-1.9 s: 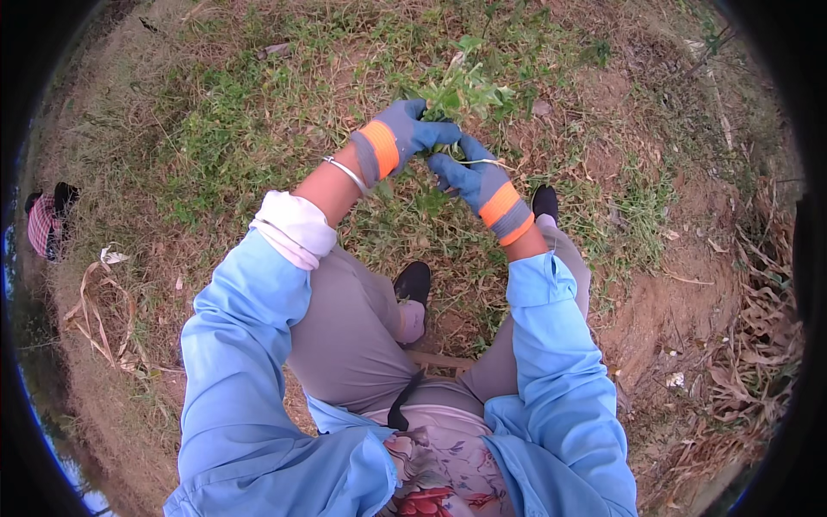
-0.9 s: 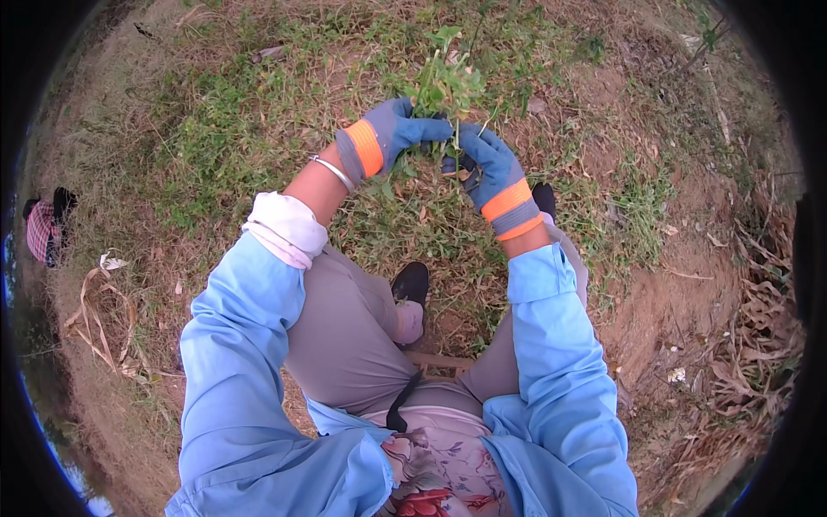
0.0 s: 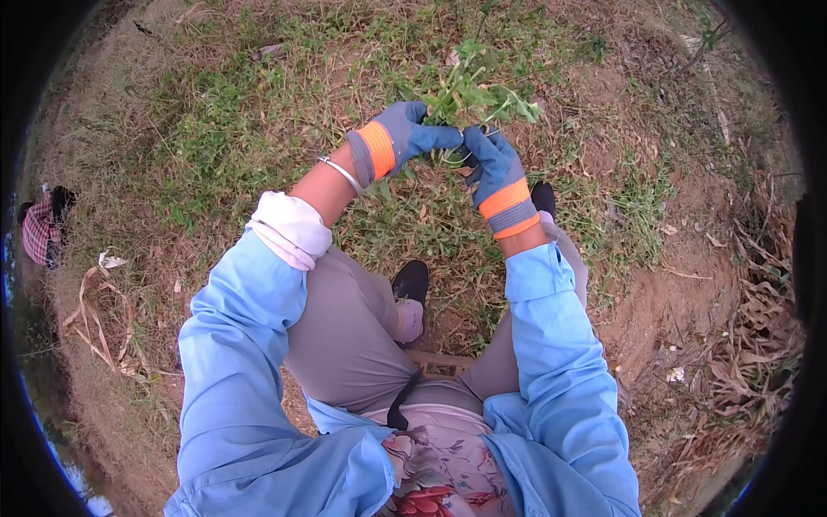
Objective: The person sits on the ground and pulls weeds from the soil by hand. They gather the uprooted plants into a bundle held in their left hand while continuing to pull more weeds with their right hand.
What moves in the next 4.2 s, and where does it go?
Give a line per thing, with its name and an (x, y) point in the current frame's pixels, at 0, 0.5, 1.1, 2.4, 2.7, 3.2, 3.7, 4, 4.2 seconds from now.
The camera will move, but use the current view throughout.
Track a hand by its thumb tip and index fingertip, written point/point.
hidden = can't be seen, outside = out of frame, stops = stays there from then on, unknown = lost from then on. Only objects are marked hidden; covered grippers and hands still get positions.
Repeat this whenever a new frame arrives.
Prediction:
bunch of leafy green weeds: (454, 103) (438, 93) (388, 62) (401, 78) (419, 82) (426, 90) (423, 87) (416, 82) (401, 73)
left hand: (459, 135)/(458, 129) (452, 121)/(449, 114) (413, 81)/(410, 76) (422, 103)/(429, 95) (436, 104)/(446, 105) (442, 117)/(442, 111) (440, 115)/(435, 105) (432, 109)/(417, 102) (420, 93)/(416, 90)
right hand: (474, 132)/(465, 132) (483, 130)/(475, 131) (514, 126)/(512, 127) (447, 150)/(441, 148) (448, 148)/(446, 139) (447, 152)/(450, 144) (451, 150)/(452, 140) (465, 143)/(463, 140) (479, 138)/(478, 141)

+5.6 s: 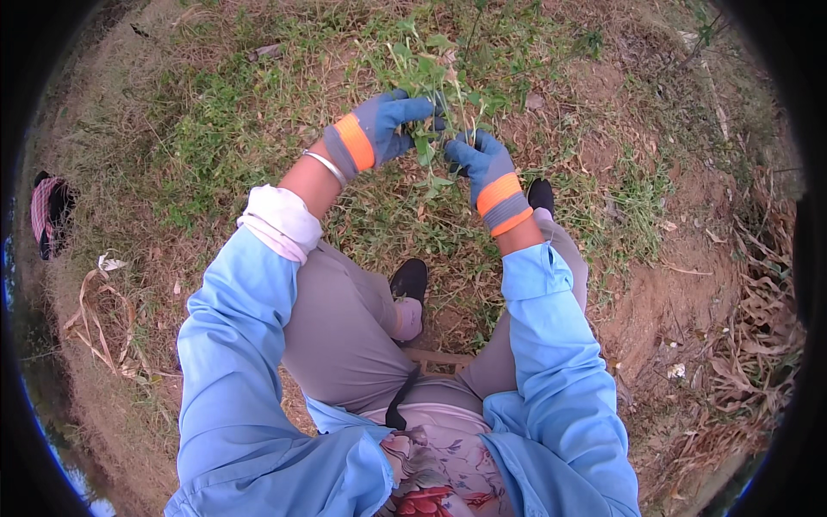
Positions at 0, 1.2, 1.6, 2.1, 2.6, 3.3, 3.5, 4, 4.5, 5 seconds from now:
bunch of leafy green weeds: (426, 88) (426, 85) (431, 89) (434, 93) (410, 79) (421, 85) (423, 87) (436, 92) (446, 93) (468, 107)
left hand: (428, 103)/(439, 100) (437, 108)/(432, 107) (440, 113)/(434, 113) (440, 122)/(435, 119) (431, 102)/(419, 107) (434, 106)/(426, 106) (434, 109)/(429, 110) (438, 119)/(440, 115) (437, 119)/(433, 115) (463, 151)/(455, 137)
right hand: (451, 143)/(453, 139) (446, 144)/(445, 138) (446, 142)/(444, 137) (465, 133)/(467, 133) (493, 125)/(492, 125) (447, 143)/(450, 130) (439, 149)/(447, 135) (438, 147)/(448, 131) (469, 133)/(470, 129) (468, 133)/(476, 125)

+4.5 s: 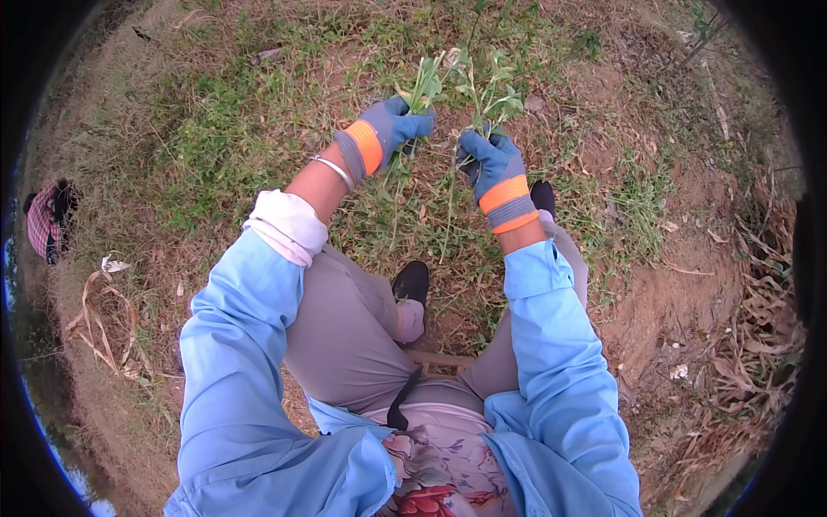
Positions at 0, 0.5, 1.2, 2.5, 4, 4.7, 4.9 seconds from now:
bunch of leafy green weeds: (446, 96) (467, 110) (471, 111) (433, 97) stops
left hand: (437, 122)/(434, 118) (463, 153)/(455, 140) (463, 156)/(456, 146) (435, 105)/(427, 99) (441, 109)/(437, 103) (430, 99)/(440, 106) (433, 104)/(441, 109)
right hand: (469, 135)/(470, 132) (469, 136)/(476, 128) (473, 135)/(477, 128) (446, 154)/(445, 143) (436, 153)/(435, 145) (442, 150)/(442, 139) (445, 147)/(452, 139)

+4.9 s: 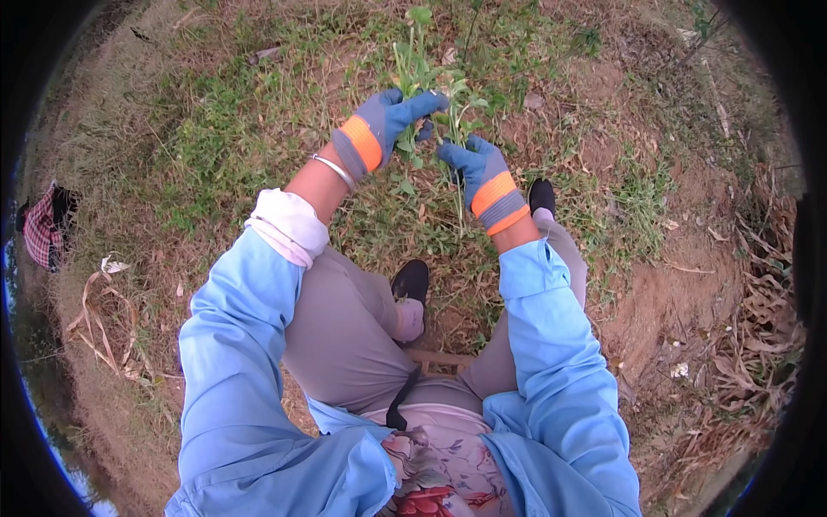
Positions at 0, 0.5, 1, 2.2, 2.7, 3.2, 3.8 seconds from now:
bunch of leafy green weeds: (434, 89) (447, 93) (461, 102) (479, 110) (472, 106) (465, 106) (517, 109)
left hand: (432, 102)/(440, 107) (449, 120)/(453, 120) (461, 134)/(462, 140) (460, 148)/(450, 151) (449, 130)/(441, 136) (437, 135)/(442, 135) (435, 127)/(445, 130)
right hand: (444, 146)/(451, 137) (455, 142)/(461, 135) (459, 139)/(474, 135) (479, 126)/(481, 115) (472, 129)/(471, 121) (463, 135)/(463, 124) (497, 122)/(499, 122)

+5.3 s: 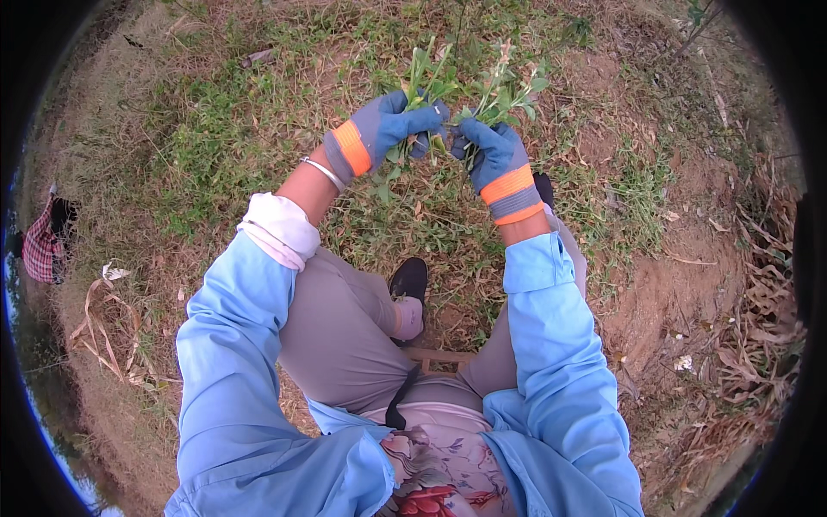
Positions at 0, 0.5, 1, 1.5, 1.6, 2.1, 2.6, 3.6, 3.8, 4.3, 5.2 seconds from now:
bunch of leafy green weeds: (481, 106) (471, 105) (470, 107) (468, 105) (464, 108) (469, 111) (486, 116) (492, 112) (490, 111) (490, 112) (489, 103)
left hand: (439, 117)/(444, 118) (446, 133)/(439, 134) (440, 127)/(431, 131) (439, 142)/(437, 134) (435, 146)/(434, 136) (434, 160)/(429, 141) (429, 168)/(422, 143) (429, 130)/(427, 135) (431, 131)/(428, 137) (431, 144)/(420, 150) (420, 122)/(405, 121)
right hand: (473, 123)/(463, 119) (463, 126)/(459, 122) (451, 129)/(452, 122) (450, 131)/(450, 128) (445, 134)/(445, 131) (444, 134)/(445, 131) (478, 119)/(478, 114) (490, 112)/(481, 107) (493, 112)/(484, 105) (484, 113)/(476, 108) (464, 121)/(458, 115)

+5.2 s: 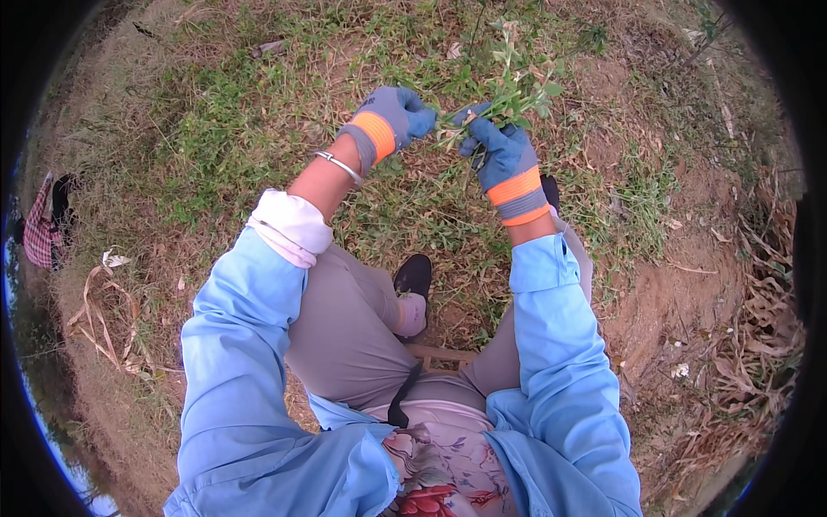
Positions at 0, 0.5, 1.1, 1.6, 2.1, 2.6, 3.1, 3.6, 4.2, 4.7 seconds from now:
bunch of leafy green weeds: (503, 103) (502, 109) (501, 111) (498, 113) (501, 113) (502, 112) (500, 110) (477, 113) (459, 116) (449, 108)
left hand: (433, 119)/(418, 117) (419, 103)/(405, 110) (407, 80)/(403, 90) (429, 130)/(425, 131) (436, 151)/(432, 151) (431, 129)/(424, 130) (414, 91)/(407, 100) (422, 88)/(426, 95) (442, 103)/(443, 103) (456, 132)/(452, 120)
right hand: (478, 120)/(472, 114) (486, 119)/(482, 112) (495, 117)/(485, 114) (495, 117)/(488, 113) (498, 117)/(490, 116) (498, 116)/(490, 114) (492, 119)/(483, 118) (460, 131)/(456, 129) (437, 140)/(438, 134) (434, 152)/(436, 136)

